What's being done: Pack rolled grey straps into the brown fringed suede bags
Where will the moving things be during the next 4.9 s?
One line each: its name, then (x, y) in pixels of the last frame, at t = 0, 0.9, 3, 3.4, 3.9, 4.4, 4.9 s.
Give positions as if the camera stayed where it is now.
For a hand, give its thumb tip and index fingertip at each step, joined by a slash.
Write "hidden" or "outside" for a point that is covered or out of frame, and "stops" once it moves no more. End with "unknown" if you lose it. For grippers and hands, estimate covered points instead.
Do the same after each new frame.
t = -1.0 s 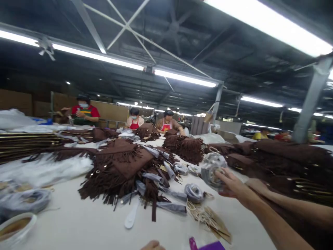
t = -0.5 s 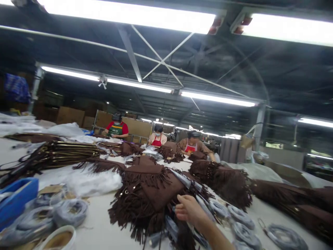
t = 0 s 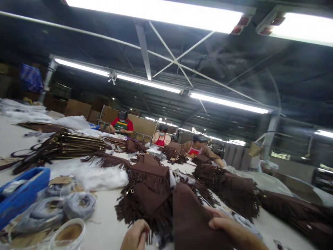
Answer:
brown fringed suede bag: (195, 221) (211, 227) (166, 249) stops
left hand: (144, 231)/(148, 239) outside/(158, 222) outside/(69, 242) outside/(80, 240) outside outside outside
right hand: (213, 227)/(194, 209) (224, 200)/(223, 204) unknown

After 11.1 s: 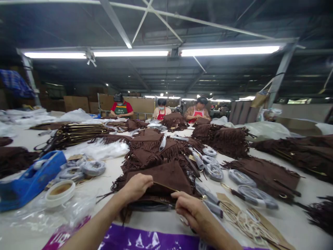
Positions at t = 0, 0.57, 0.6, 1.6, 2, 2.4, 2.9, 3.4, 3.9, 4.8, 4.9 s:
brown fringed suede bag: (159, 182) (157, 189) (157, 188) (159, 183) (160, 184) (161, 184) (164, 184) (161, 185) stops
left hand: (151, 183)/(147, 191) (150, 170)/(147, 177) (150, 171)/(148, 177) (148, 172)/(147, 171) (134, 195)/(143, 183) (135, 192)/(138, 191) (132, 196)/(141, 194) (134, 195)/(141, 188) (133, 191)/(140, 188) (133, 190)/(137, 191) (130, 185)/(134, 187)
right hand: (180, 206)/(179, 217) (160, 196)/(157, 204) (159, 195)/(156, 202) (144, 192)/(144, 198) (139, 192)/(143, 200) (145, 199)/(146, 205) (146, 198)/(145, 205) (145, 195)/(147, 206) (143, 197)/(144, 207) (141, 192)/(143, 199) (144, 187)/(146, 193)

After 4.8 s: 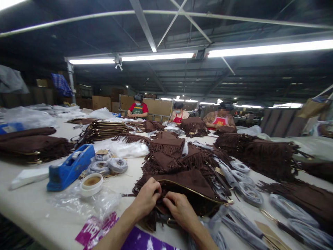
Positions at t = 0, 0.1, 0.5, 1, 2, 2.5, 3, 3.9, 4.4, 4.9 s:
brown fringed suede bag: (181, 193) (180, 192) (179, 190) (179, 187) (179, 190) (180, 189) (180, 189) (186, 190) (183, 192) (180, 193)
rolled grey strap: (207, 240) (207, 240) (207, 240) (207, 240) (207, 240) (207, 240) (207, 240) (204, 243) (202, 247) hidden
left hand: (156, 195)/(161, 196) (155, 190)/(159, 193) (177, 213)/(176, 212) (177, 208)/(173, 208) (172, 203)/(173, 194) (173, 204)/(173, 197) (175, 203)/(174, 198) (165, 202)/(170, 188) (166, 190)/(170, 198) (165, 202)/(172, 201)
right hand: (166, 199)/(168, 208) (169, 194)/(171, 202) (179, 186)/(177, 196) (177, 196)/(174, 199) (176, 200)/(173, 204) (175, 201)/(173, 208) (176, 199)/(174, 206) (195, 246)/(191, 240) (186, 236)/(195, 236) (193, 212)/(186, 208)

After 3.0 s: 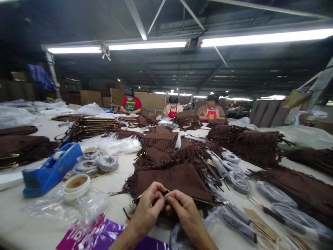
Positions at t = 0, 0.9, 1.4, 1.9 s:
rolled grey strap: (180, 236) (185, 239) (179, 227) hidden
left hand: (166, 200)/(165, 194) (155, 199)/(161, 184) (157, 187)/(161, 195) (155, 201)/(163, 198)
right hand: (166, 196)/(165, 203) (186, 240)/(182, 234) (177, 233)/(186, 231) (185, 206)/(178, 203)

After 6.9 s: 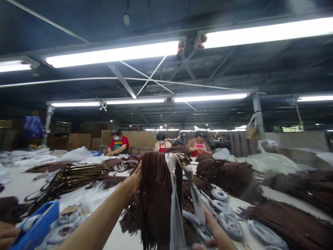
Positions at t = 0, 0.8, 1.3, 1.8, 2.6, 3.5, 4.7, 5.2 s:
brown fringed suede bag: hidden (154, 206) outside outside (163, 249) (162, 248) (155, 248) outside

